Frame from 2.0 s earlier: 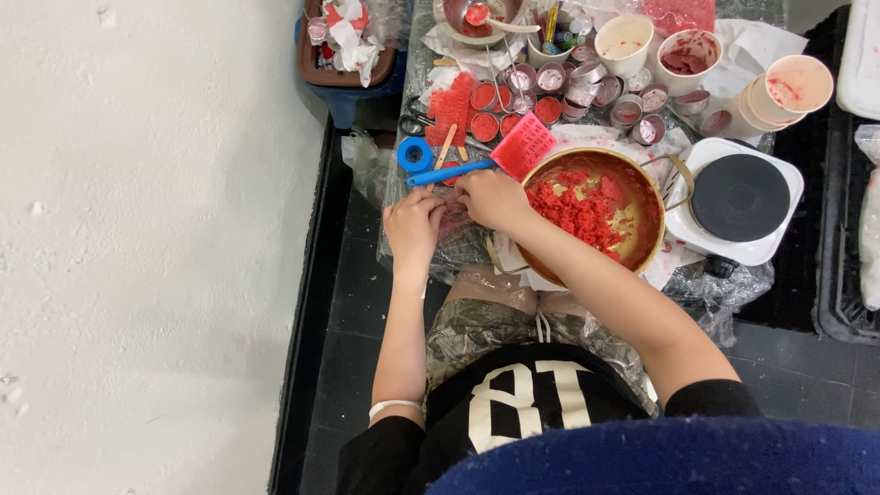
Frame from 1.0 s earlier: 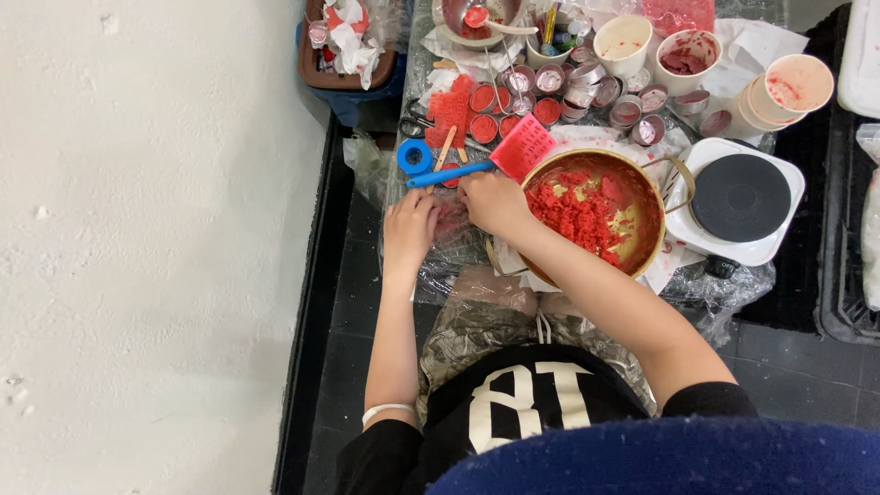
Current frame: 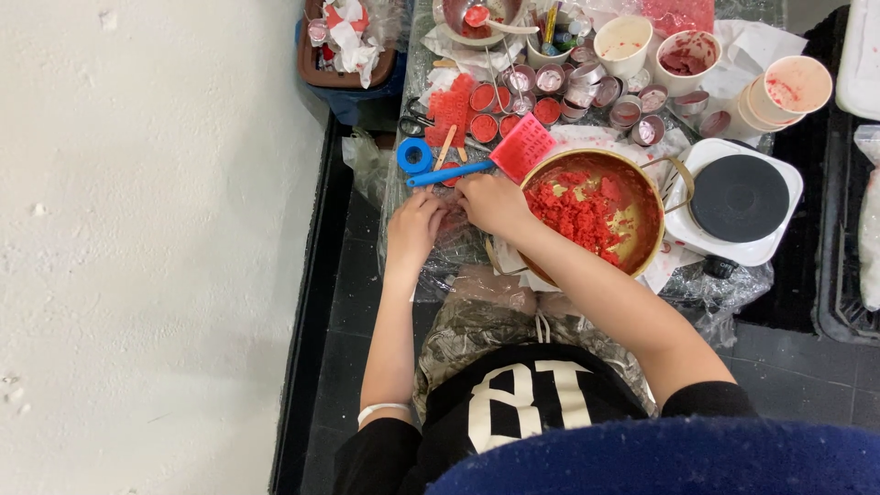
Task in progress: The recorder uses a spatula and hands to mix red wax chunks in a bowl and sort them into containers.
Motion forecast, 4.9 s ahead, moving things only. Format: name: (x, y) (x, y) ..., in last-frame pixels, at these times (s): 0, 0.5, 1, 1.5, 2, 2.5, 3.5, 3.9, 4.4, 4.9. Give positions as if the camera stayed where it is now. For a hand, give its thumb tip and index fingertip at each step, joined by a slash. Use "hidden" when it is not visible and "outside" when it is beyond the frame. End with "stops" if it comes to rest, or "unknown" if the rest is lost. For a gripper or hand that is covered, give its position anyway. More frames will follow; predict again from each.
left hand: (443, 212)/(442, 208) (440, 210)/(435, 205) (576, 194)/(576, 190) (575, 205)/(584, 182) (424, 213)/(421, 204) (430, 215)/(424, 204) stops
right hand: (461, 201)/(462, 194) (463, 202)/(465, 201) (456, 205)/(459, 202) (453, 208)/(452, 205) (439, 189)/(438, 187) (446, 203)/(437, 198) (446, 196)/(445, 195) (443, 199)/(447, 199) (445, 191)/(446, 194) (446, 200)/(447, 200)

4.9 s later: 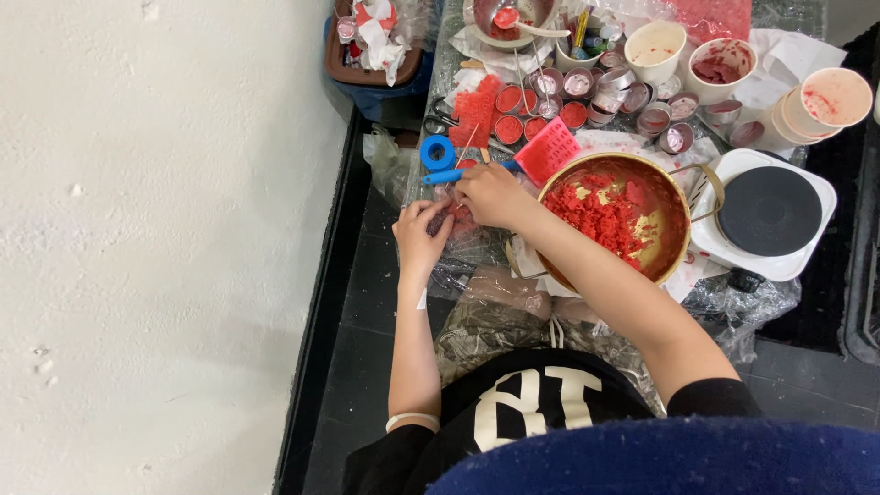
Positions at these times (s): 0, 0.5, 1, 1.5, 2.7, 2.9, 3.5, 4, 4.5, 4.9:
left hand: (452, 218)/(446, 201) (449, 218)/(451, 205) (449, 215)/(450, 206) (447, 214)/(443, 209) (587, 203)/(597, 201) (571, 197)/(574, 184) (443, 220)/(434, 201) stops

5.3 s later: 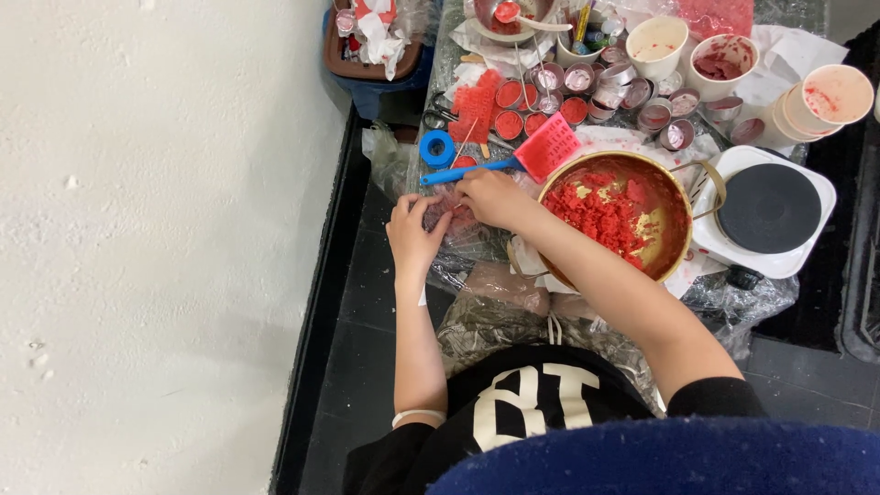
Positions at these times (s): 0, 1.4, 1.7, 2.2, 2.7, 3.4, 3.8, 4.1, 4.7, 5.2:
left hand: (450, 215)/(437, 201) (446, 215)/(450, 204) (450, 213)/(450, 203) (447, 215)/(449, 205) (445, 210)/(443, 206) (580, 203)/(582, 192) (465, 207)/(463, 202) (439, 220)/(438, 208) stops

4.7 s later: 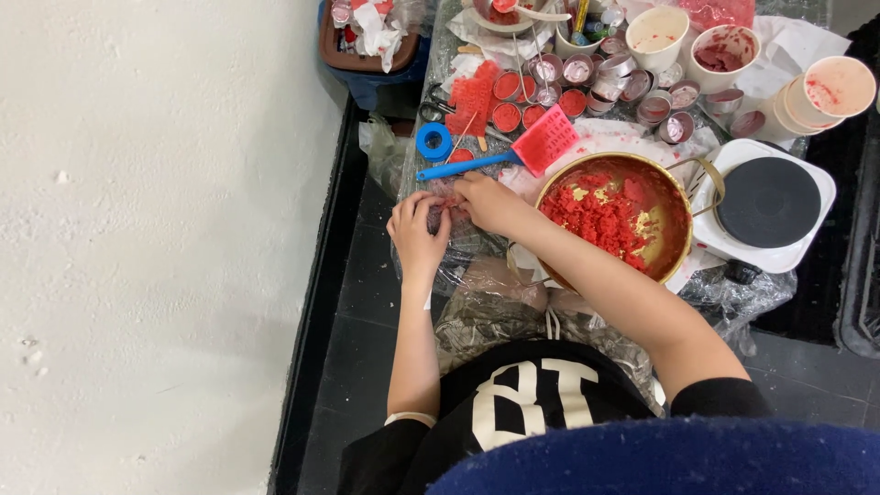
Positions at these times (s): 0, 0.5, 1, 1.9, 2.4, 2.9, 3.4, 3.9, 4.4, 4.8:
right hand: (463, 209)/(463, 200) (464, 206)/(466, 195) (464, 206)/(465, 197) (462, 200)/(464, 192) (467, 201)/(468, 194) (473, 203)/(475, 190) (473, 198)/(473, 191) stops

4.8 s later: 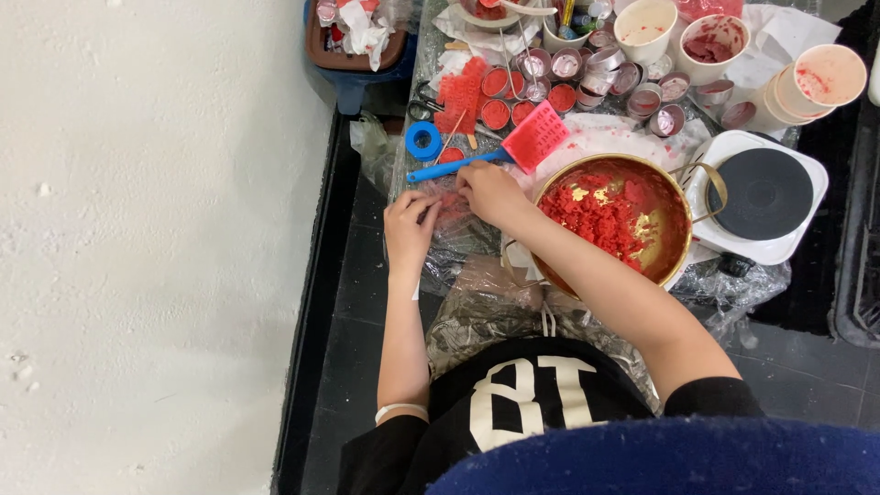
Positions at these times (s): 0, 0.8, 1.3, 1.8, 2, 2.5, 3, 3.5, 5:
small thin scraping stick: (451, 191) (446, 196) (453, 191) (457, 181) (456, 179) (518, 186) (594, 196) hidden (590, 199)
left hand: (439, 204)/(436, 199) (440, 204)/(437, 198) (450, 205)/(449, 197) (450, 199)/(445, 197) (454, 197)/(450, 192) (460, 194)/(457, 192) (563, 223)/(563, 217) (455, 219)/(449, 203) (478, 212)/(480, 198)
right hand: (464, 190)/(466, 188) (457, 202)/(457, 198) (466, 186)/(466, 184) (468, 181)/(469, 178) (468, 178)/(469, 174) (494, 170)/(496, 165) (602, 199)/(603, 191) (563, 207)/(565, 197) (602, 205)/(603, 197)

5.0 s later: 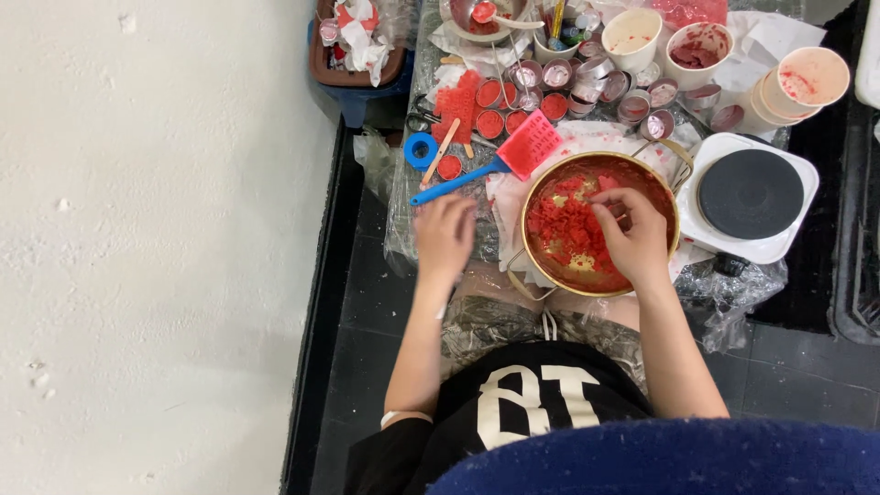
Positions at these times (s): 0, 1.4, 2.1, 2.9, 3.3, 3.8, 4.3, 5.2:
left hand: (475, 217)/(477, 204) (465, 228)/(462, 222) (461, 231)/(459, 222) (464, 226)/(459, 224) (456, 218)/(453, 213) (569, 239)/(552, 233) (448, 235)/(436, 215) (439, 224)/(436, 222)
right hand: (597, 208)/(598, 200) (590, 214)/(590, 206) (587, 216)/(590, 208) (585, 218)/(587, 211) (570, 216)/(573, 208) (601, 205)/(604, 198) (515, 225)/(513, 218) (470, 215)/(470, 209)

